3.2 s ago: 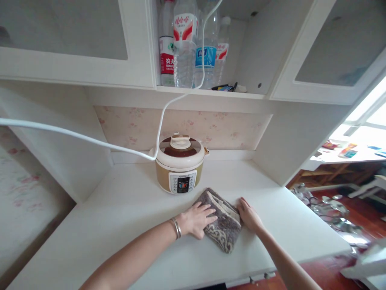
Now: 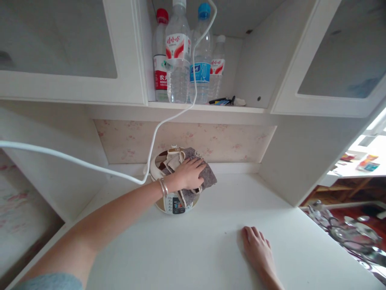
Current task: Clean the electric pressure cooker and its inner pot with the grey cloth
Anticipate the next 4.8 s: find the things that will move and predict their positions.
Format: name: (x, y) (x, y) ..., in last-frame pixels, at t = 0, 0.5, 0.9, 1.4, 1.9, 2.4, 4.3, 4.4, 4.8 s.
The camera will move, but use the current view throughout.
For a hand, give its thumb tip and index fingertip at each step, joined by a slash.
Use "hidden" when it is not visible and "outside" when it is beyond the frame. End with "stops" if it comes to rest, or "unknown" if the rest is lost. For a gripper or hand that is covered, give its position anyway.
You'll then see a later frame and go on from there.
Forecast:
grey patterned cloth: (193, 170) (161, 175) (163, 170) (187, 175) (203, 174) (190, 185) (191, 154) (191, 155) (191, 171)
left hand: (202, 177)/(206, 164) (156, 167)/(162, 158) (162, 158)/(164, 154) (208, 186)/(209, 174) (216, 165)/(209, 160) (205, 174)/(207, 166) (148, 167)/(149, 168) stops
right hand: (245, 233)/(243, 232) (244, 232)/(242, 231) (244, 232)/(242, 231) (244, 232)/(242, 231) (246, 230)/(244, 231) (229, 204)/(227, 201) (180, 146)/(179, 145) (183, 146)/(183, 145) (189, 159)/(188, 157)

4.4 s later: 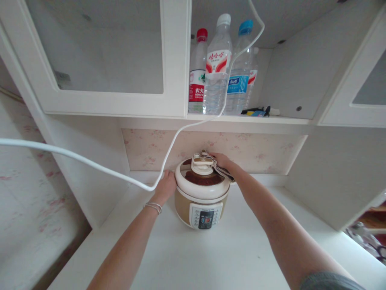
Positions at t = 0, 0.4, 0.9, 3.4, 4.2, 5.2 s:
grey patterned cloth: (217, 165) (221, 184) (196, 180) (187, 176) (211, 147) (261, 179)
right hand: (208, 155)/(207, 154) (220, 171)/(216, 168) (183, 185)/(177, 184) (184, 191)/(180, 184) (211, 142)/(211, 140) (260, 168)/(258, 169)

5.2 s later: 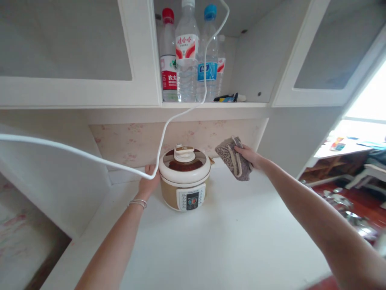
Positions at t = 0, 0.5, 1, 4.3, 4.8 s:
grey patterned cloth: (234, 158) (276, 224) (281, 224) stops
left hand: (156, 169)/(156, 168) (158, 171)/(158, 167) (162, 171)/(161, 168) (190, 227)/(192, 226) (186, 221)/(188, 217)
right hand: (233, 149)/(232, 150) (291, 209)/(287, 210) (239, 193)/(235, 190) unknown

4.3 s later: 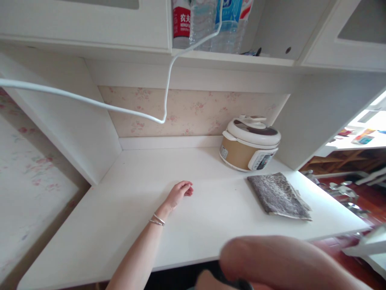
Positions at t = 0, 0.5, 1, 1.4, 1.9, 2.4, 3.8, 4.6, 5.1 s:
left hand: (191, 186)/(192, 186) (188, 181)/(190, 179) stops

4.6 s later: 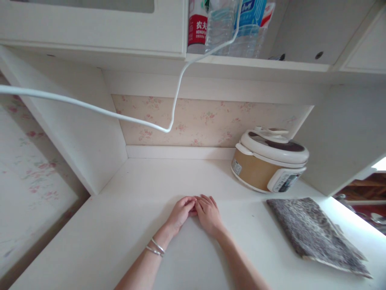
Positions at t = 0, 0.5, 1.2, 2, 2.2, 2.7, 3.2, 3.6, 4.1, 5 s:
left hand: (197, 202)/(198, 201) (197, 203)/(197, 201) (196, 206)/(197, 201) (197, 203)/(196, 202) (197, 203)/(196, 202) (197, 202)/(196, 202) (196, 202)/(197, 202) (196, 203)/(196, 202) (187, 203)/(189, 196) (187, 205)/(186, 196)
right hand: (197, 203)/(192, 203) (197, 203)/(191, 203) (197, 202)/(191, 202) (197, 203)/(191, 202) (197, 203)/(191, 202) (197, 203)/(191, 202) (197, 203)/(191, 201) (197, 203)/(191, 201) (193, 205)/(197, 194) (193, 206)/(197, 196)

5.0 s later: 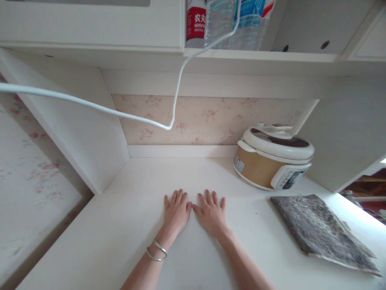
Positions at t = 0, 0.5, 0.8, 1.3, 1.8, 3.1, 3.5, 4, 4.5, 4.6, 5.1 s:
right hand: (195, 204)/(199, 194) (195, 203)/(199, 195) (195, 204)/(199, 196) (197, 205)/(200, 198) (199, 205)/(200, 199) (204, 210)/(202, 207) (204, 208)/(203, 204) (202, 208)/(202, 206) stops

